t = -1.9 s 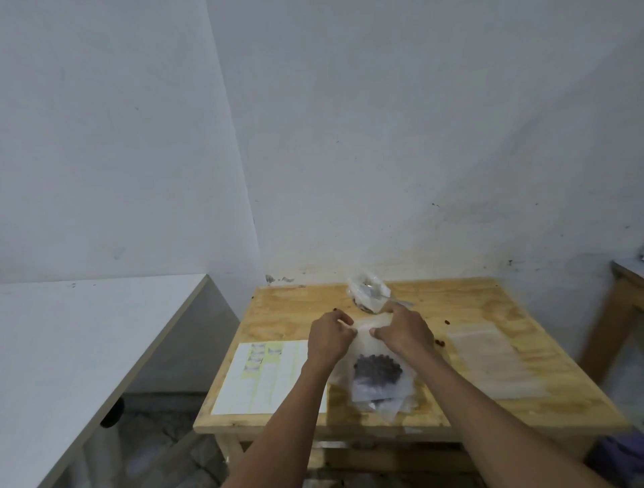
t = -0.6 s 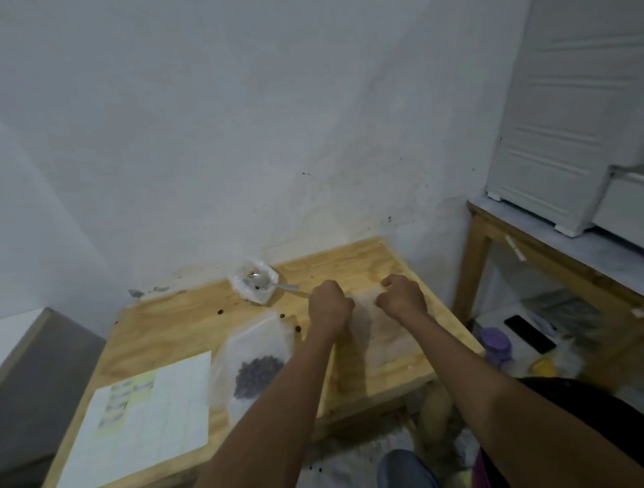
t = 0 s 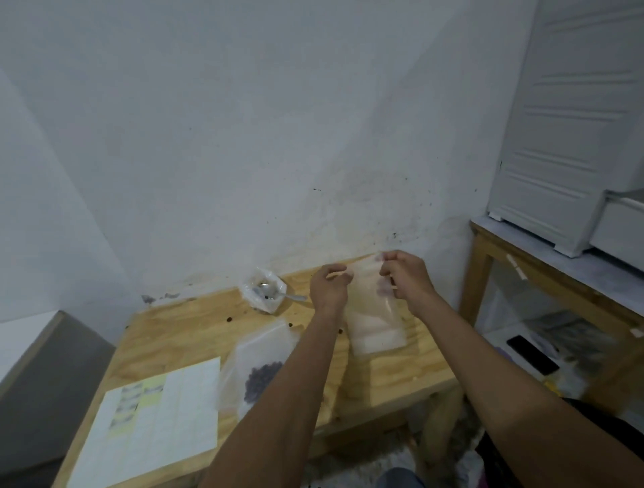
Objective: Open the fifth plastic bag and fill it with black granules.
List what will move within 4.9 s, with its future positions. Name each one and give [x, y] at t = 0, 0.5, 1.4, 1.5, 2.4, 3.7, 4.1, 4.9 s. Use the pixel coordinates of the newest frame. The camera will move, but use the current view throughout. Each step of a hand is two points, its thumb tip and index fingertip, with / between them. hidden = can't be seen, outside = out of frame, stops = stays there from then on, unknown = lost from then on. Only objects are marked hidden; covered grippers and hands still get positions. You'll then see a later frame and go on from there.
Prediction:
translucent zip pouch: [372, 307] [314, 289] [292, 281] [292, 286] [255, 270] [231, 310] [233, 300] [240, 285]
left hand: [348, 276]/[348, 271] [312, 256]/[318, 246] [279, 263]/[289, 252] [282, 266]/[288, 254] [290, 265]/[270, 227] [264, 282]/[256, 279] [267, 276]/[243, 289] [284, 265]/[265, 268]
right hand: [385, 275]/[376, 266] [334, 263]/[333, 257] [294, 263]/[283, 254] [293, 262]/[283, 253] [294, 237]/[276, 223] [290, 289]/[283, 289] [297, 286]/[287, 284] [289, 300]/[285, 302]

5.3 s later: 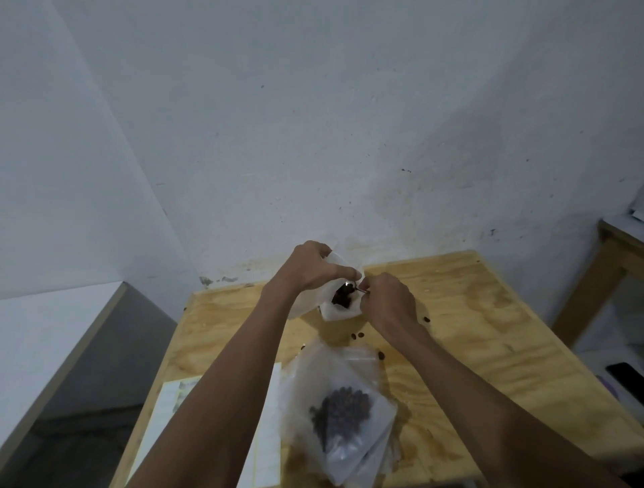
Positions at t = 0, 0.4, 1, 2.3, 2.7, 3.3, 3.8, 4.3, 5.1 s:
translucent zip pouch: [311, 296] [307, 302] [292, 321] [304, 321] [321, 307] [296, 323] [296, 320] [297, 325] [327, 310]
metal spoon: [358, 290] [355, 297] [355, 297] [355, 296] [358, 300] [361, 298] [367, 277] [335, 282] [350, 293]
crumpled white plastic supply bag: [343, 295] [339, 298] [330, 300] [339, 298] [345, 288] [342, 298] [337, 310] [337, 310] [350, 292]
left hand: [357, 275]/[321, 268] [351, 273]/[318, 272] [338, 298]/[315, 269] [345, 282]/[322, 275] [354, 256]/[340, 253] [339, 292]/[311, 263] [331, 299]/[297, 257] [335, 298]/[304, 254] [356, 262]/[322, 271]
right hand: [373, 296]/[362, 287] [370, 298]/[358, 296] [370, 302]/[377, 297] [372, 305]/[363, 304] [369, 302]/[366, 319] [372, 299]/[381, 303] [385, 279]/[399, 278] [356, 273]/[353, 281] [369, 307]/[364, 314]

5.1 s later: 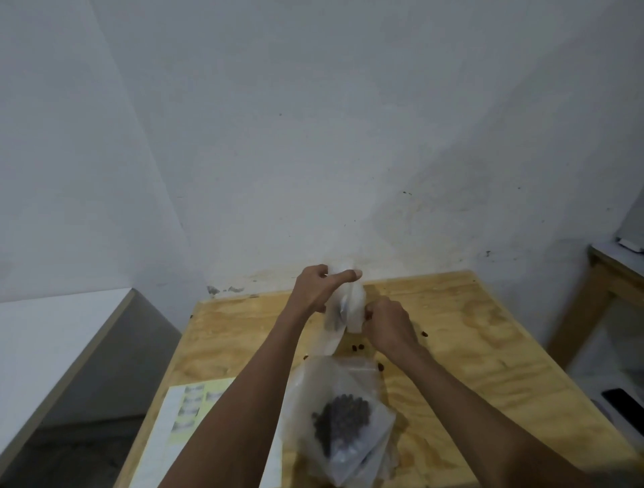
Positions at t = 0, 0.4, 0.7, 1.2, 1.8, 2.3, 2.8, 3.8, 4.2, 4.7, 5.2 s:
translucent zip pouch: [331, 320] [320, 319] [309, 329] [310, 321] [304, 325] [331, 319] [330, 315] [295, 333] [299, 332] [316, 322] [308, 327]
metal spoon: [354, 302] [360, 308] [363, 313] [367, 283] [372, 286] hidden hidden [363, 273] [347, 283] [370, 306] [366, 311]
crumpled white plastic supply bag: [353, 304] [345, 311] [343, 316] [341, 319] [341, 319] [351, 310] [355, 310] [341, 319] [341, 319] [341, 319] [347, 315]
left hand: [359, 275]/[327, 283] [350, 274]/[316, 286] [345, 288]/[318, 298] [339, 310]/[306, 267] [343, 285]/[310, 262] [371, 281]/[338, 285] [370, 277]/[345, 282] [336, 309]/[307, 267] [340, 303]/[311, 263] [353, 286]/[328, 267] [353, 298]/[331, 274]
right hand: [370, 320]/[365, 326] [365, 326]/[367, 333] [377, 319]/[381, 319] [385, 290]/[400, 285] [392, 284]/[385, 297] [366, 321]/[360, 323] [376, 328]/[370, 331] [380, 278]/[382, 279] [370, 275]/[357, 281] [393, 303]/[390, 317] [384, 314]/[381, 321]

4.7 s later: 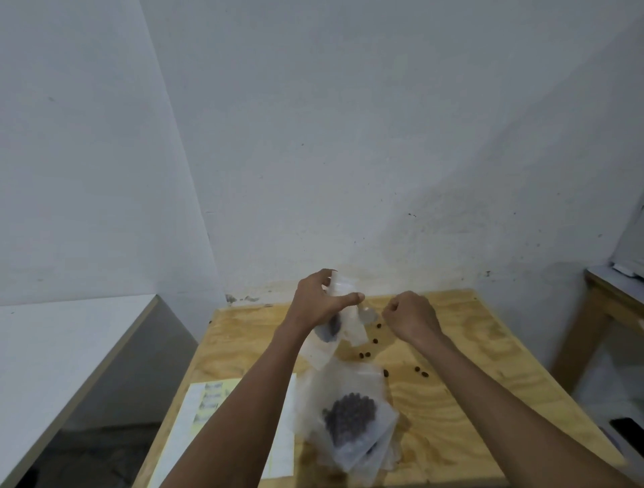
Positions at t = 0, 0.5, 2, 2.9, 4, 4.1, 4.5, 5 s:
metal spoon: [377, 314] [373, 319] hidden [369, 328] [369, 286] [381, 293] [390, 320] [383, 316]
left hand: [363, 294]/[340, 278] [362, 306]/[342, 285] [356, 294]/[326, 304] [365, 292]/[335, 293] [348, 310]/[321, 277] [348, 307]/[318, 274] [349, 301]/[320, 268] [352, 296]/[320, 262]
right hand: [399, 313]/[395, 324] [390, 323]/[387, 329] [381, 331]/[370, 327] [378, 329]/[372, 332] [385, 285]/[376, 288] [393, 294]/[386, 296] [402, 320]/[394, 325] [381, 297]/[379, 302]

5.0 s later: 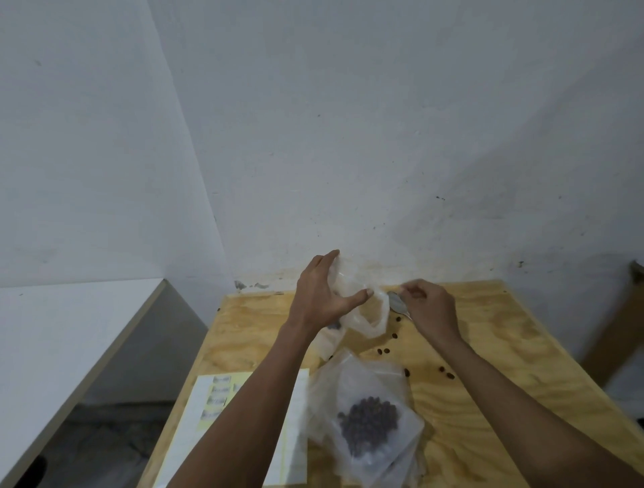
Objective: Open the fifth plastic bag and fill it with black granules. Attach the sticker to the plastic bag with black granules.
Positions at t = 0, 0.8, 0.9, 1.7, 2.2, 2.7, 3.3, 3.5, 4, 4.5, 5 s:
translucent zip pouch: [335, 317] [350, 317] [360, 325] [358, 347] [357, 349] [370, 411] [369, 412] [370, 411] [365, 391] [315, 328] [303, 326]
metal spoon: [406, 312] [418, 327] stops
left hand: [371, 289]/[336, 250] [333, 262]/[336, 255] [343, 264]/[345, 260] [337, 286]/[341, 280] [316, 292]/[327, 278] [350, 371]/[338, 352] [356, 371]/[341, 351] [357, 372]/[342, 354] [333, 348]/[333, 332] [206, 374]/[199, 359] [211, 372]/[208, 360]
right hand: [403, 290]/[400, 295] [370, 258]/[367, 254] [369, 260]/[369, 253] [379, 288]/[369, 273] [361, 303]/[357, 277] [367, 378]/[375, 353] [369, 382]/[376, 356] [371, 381]/[378, 357] [373, 340]/[363, 330] [328, 283]/[325, 258] [318, 286]/[315, 263]

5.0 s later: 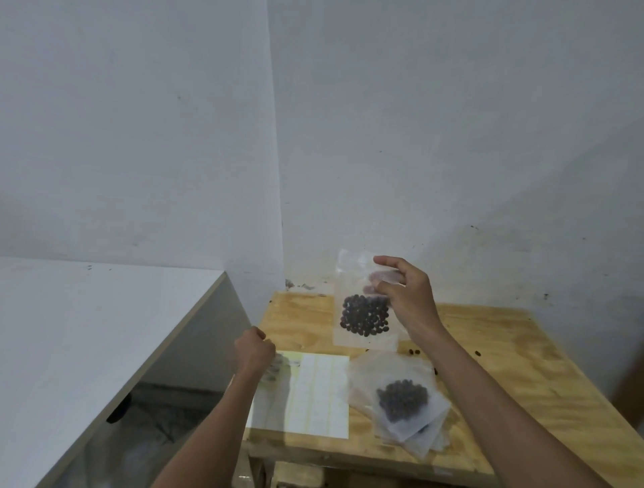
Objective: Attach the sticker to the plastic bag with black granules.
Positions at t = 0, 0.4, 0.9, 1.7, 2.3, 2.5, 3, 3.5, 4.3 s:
translucent zip pouch: [365, 302] [374, 307] [396, 306] [368, 307] [306, 308] [302, 313] [307, 328] stops
zip pouch of black granules: [401, 396] [401, 396] [401, 396] [401, 396] [401, 396] [401, 396] [401, 396] [398, 393] [377, 326]
small white sticker: [270, 355] [328, 282] [374, 278] [362, 284] [306, 296] [302, 306] stops
left hand: [266, 348]/[262, 339] [328, 282]/[314, 266] [372, 279]/[356, 262] [353, 287]/[359, 274] [303, 305]/[291, 296] [297, 315]/[289, 307] [325, 316]/[317, 322] [373, 381]/[357, 385] [354, 326]/[353, 316]
right hand: [373, 279]/[373, 261] [376, 281]/[375, 269] [376, 274]/[385, 263] [371, 285]/[364, 270] [316, 314]/[320, 297] [314, 318]/[315, 305] [344, 315]/[349, 320] [389, 383]/[405, 375] [384, 316]/[380, 303]

